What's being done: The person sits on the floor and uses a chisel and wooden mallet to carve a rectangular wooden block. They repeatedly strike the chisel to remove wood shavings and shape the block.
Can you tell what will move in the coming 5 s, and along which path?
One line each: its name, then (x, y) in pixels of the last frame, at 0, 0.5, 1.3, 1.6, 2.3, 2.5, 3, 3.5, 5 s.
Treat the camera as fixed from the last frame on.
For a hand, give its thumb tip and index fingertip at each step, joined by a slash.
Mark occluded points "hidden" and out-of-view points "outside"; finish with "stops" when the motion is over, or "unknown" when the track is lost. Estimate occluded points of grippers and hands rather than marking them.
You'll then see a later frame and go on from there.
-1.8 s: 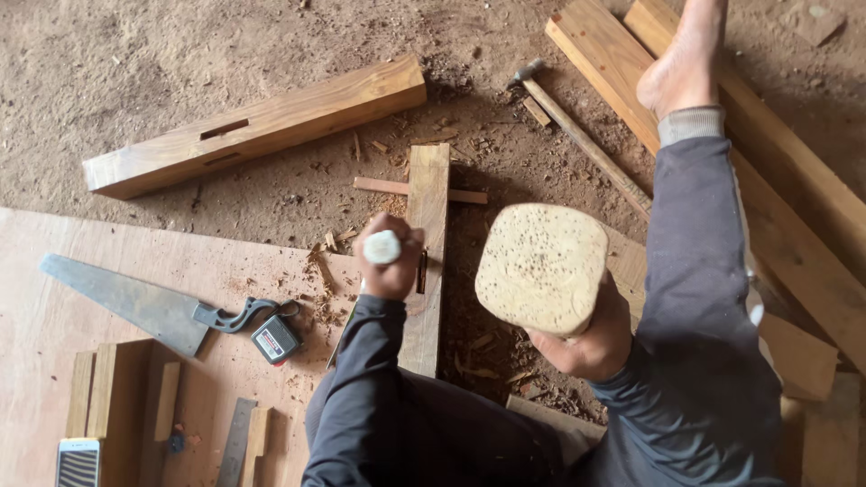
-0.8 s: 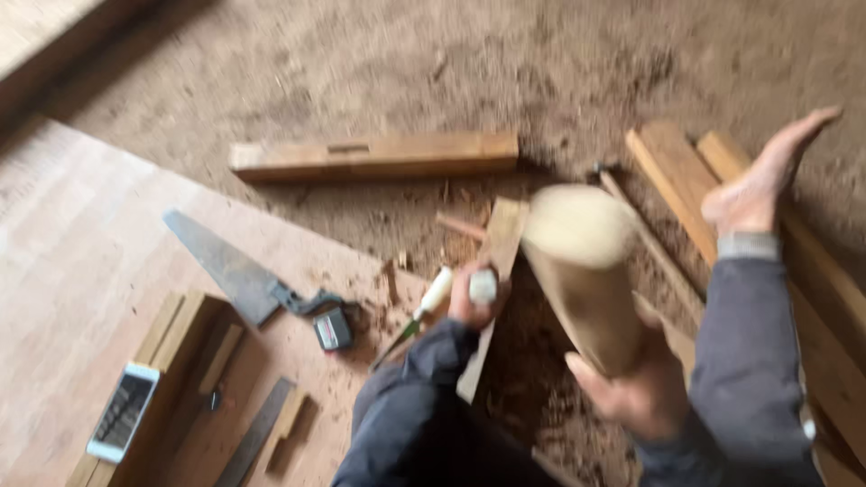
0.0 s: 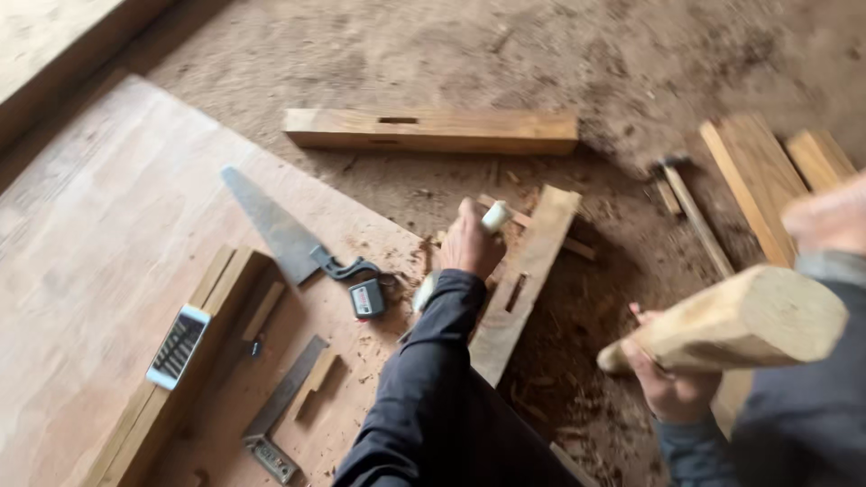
wooden mallet: (724, 329) (731, 298) (735, 306) (742, 293) (751, 292) (746, 290) (740, 290) (723, 298) (856, 301)
wide chisel with white handle: (463, 252) (441, 264) (437, 271) stops
narrow chisel with white handle and green band: (447, 289) (447, 289) (570, 233) (578, 202) (578, 198) (582, 205) (576, 213) (582, 229) (547, 251)
left hand: (492, 233)/(477, 218) (461, 228)/(446, 225) (492, 222)/(490, 217) (513, 190)/(506, 186) (515, 192)/(506, 198) (522, 200)/(515, 207) (517, 204)/(507, 203) (559, 222)/(546, 223) (568, 233)/(554, 234)
right hand: (635, 339)/(657, 315) (637, 323)/(653, 299) (637, 328)/(662, 302) (638, 320)/(665, 293) (639, 317)/(664, 286) (635, 317)/(663, 288) (634, 318)/(657, 289) (628, 321)/(660, 290) (671, 358)/(710, 324)

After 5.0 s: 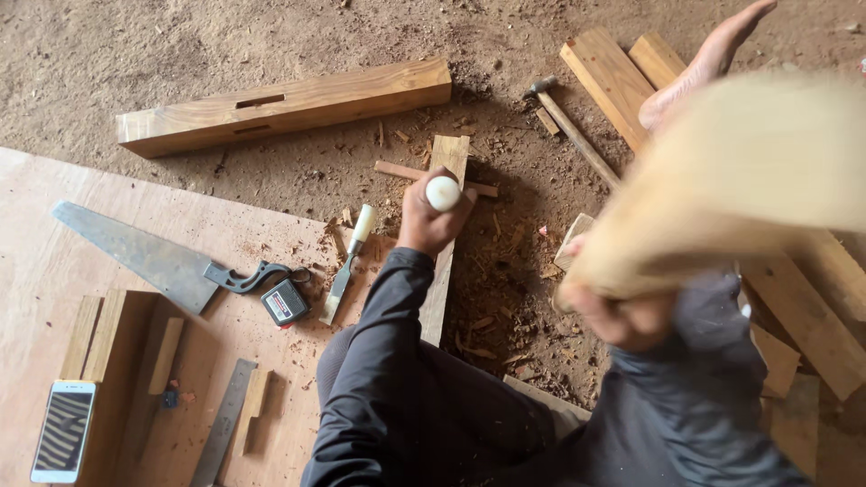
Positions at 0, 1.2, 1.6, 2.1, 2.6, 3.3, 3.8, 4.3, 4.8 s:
wooden mallet: (710, 196) (495, 188) (646, 256) (606, 231) (625, 222) (609, 223) (752, 269) (755, 203) (623, 226)
narrow chisel with white handle and green band: (441, 207) (442, 209) (439, 159) (410, 230) (405, 211) (406, 218) (452, 201) (452, 210) (441, 225)
left hand: (472, 194)/(460, 198) (466, 205)/(465, 193) (462, 146)/(457, 160) (429, 207)/(422, 215) (418, 188)/(401, 198) (424, 193)/(414, 203) (477, 183)/(463, 182) (474, 198)/(465, 192) (466, 196)/(452, 204)
right hand: (583, 287)/(607, 246) (549, 259)/(556, 241) (549, 285)/(562, 261) (548, 267)/(565, 232) (546, 264)/(558, 239) (533, 266)/(548, 243) (603, 294)/(641, 245) (596, 281)/(612, 248) (539, 282)/(561, 241)

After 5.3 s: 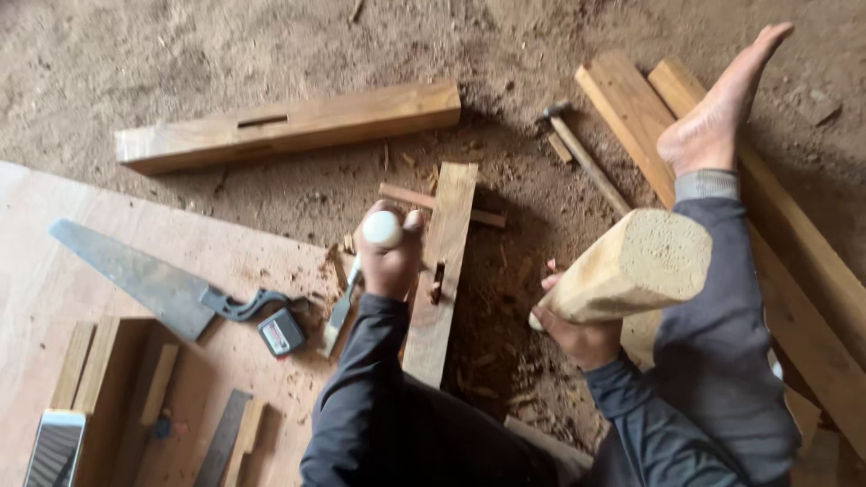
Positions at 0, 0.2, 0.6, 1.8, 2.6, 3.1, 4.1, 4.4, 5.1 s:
wooden mallet: (624, 271) (624, 265) (624, 263) (619, 267) (609, 267) (610, 265) (611, 260) (620, 253) (602, 253)
narrow chisel with white handle and green band: (402, 250) (404, 256) (406, 269) (402, 255) (397, 297) (405, 277) (418, 243) (416, 239) (418, 262)
left hand: (420, 216)/(412, 229) (420, 223)/(411, 235) (418, 225)/(408, 235) (426, 216)/(412, 217) (442, 284)/(440, 278) (449, 272)/(449, 268) (436, 219)/(415, 205) (413, 214)/(405, 201) (436, 229)/(421, 235)

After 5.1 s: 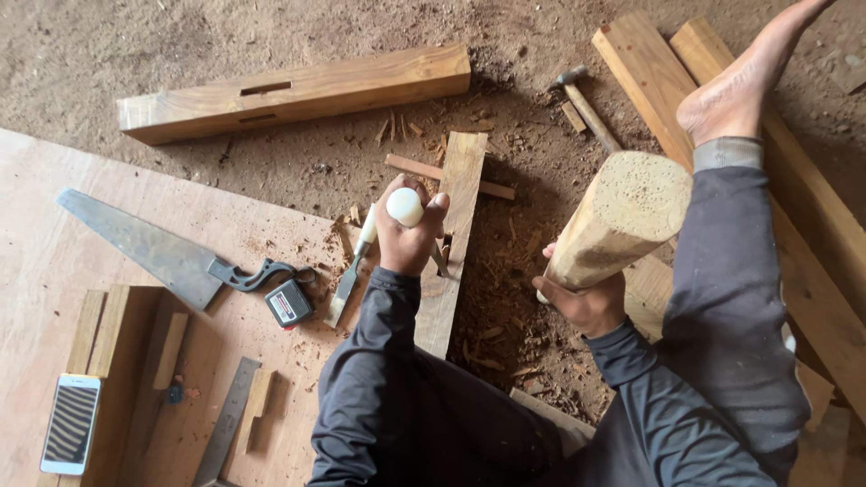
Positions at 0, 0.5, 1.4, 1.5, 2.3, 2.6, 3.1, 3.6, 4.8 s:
wooden mallet: (613, 226) (614, 216) (562, 126) (484, 228) (602, 207) (608, 232) (602, 187) (607, 180) (616, 180)
narrow chisel with white handle and green band: (421, 234) (427, 239) (427, 233) (423, 242) (435, 315) (440, 343) (423, 294) (404, 238) (462, 218)
left hand: (439, 200)/(424, 206) (456, 214)/(435, 222) (457, 225)/(443, 221) (454, 226)/(444, 217) (460, 273)/(452, 259) (464, 350)/(443, 316) (441, 268)/(432, 246) (427, 202)/(425, 207) (490, 198)/(478, 201)
right hand: (534, 283)/(554, 250) (539, 281)/(557, 252) (562, 288)/(574, 226) (572, 300)/(575, 238) (553, 272)/(580, 237) (559, 262)/(582, 236) (554, 258)/(580, 225) (558, 260)/(583, 223) (560, 254)/(586, 217)

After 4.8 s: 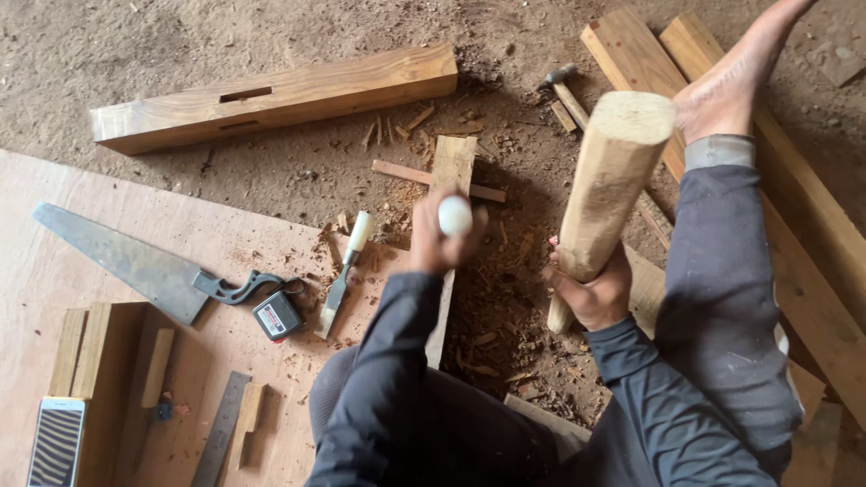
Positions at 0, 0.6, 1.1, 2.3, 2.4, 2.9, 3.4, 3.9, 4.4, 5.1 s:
wooden mallet: (608, 193) (588, 192) (581, 191) (608, 191) (607, 194) (585, 201) (578, 192) (589, 192) (592, 194) (597, 192)
narrow chisel with white handle and green band: (449, 230) (464, 167) (447, 155) (397, 232) (406, 237) (459, 163) (433, 256) (386, 224) (391, 231) (389, 221)
left hand: (478, 209)/(466, 213) (481, 148)/(475, 143) (463, 140)/(452, 138) (434, 195)/(417, 207) (448, 202)/(432, 215) (474, 149)/(470, 147) (454, 231)/(450, 219) (382, 183)/(374, 192) (390, 192)/(383, 188) (401, 192)/(392, 197)
right hand: (551, 269)/(577, 230) (545, 263)/(574, 227) (545, 267)/(570, 232) (548, 271)/(577, 233) (550, 272)/(579, 233) (538, 277)/(561, 240) (540, 277)/(564, 238) stops

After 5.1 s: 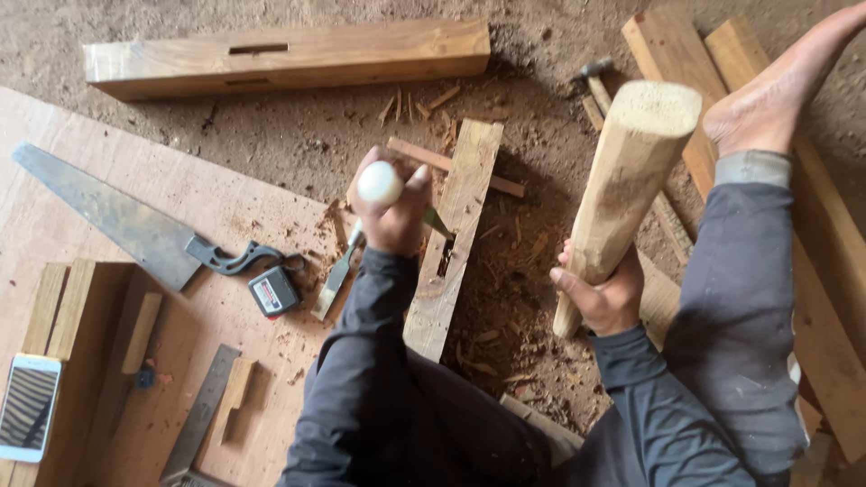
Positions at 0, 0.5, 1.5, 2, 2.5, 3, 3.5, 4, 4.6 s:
wooden mallet: (625, 189) (627, 191) (542, 160) (658, 230) (657, 213) (654, 197) (652, 200) (642, 199) (616, 208)
wide chisel with white handle: (342, 265) (342, 265) (342, 265) (342, 265) (342, 265) (342, 265) (376, 205) (439, 244) (446, 238)
narrow chisel with white handle and green band: (411, 204) (465, 190) (452, 192) (462, 147) (442, 256) (488, 280) stops
left hand: (421, 173)/(412, 177) (491, 179)/(481, 175) (472, 175)/(468, 163) (484, 137)/(472, 132) (458, 210)/(454, 212) (421, 203)/(423, 198) (376, 180)/(357, 174) (400, 198)/(390, 199) (403, 208)/(397, 216)
right hand: (560, 269)/(589, 231) (564, 275)/(587, 237) (565, 259)/(594, 192) (555, 278)/(564, 251) (558, 270)/(569, 247) (558, 267)/(572, 234) (554, 266)/(566, 235) (554, 271)/(561, 247) (562, 291)/(577, 258)

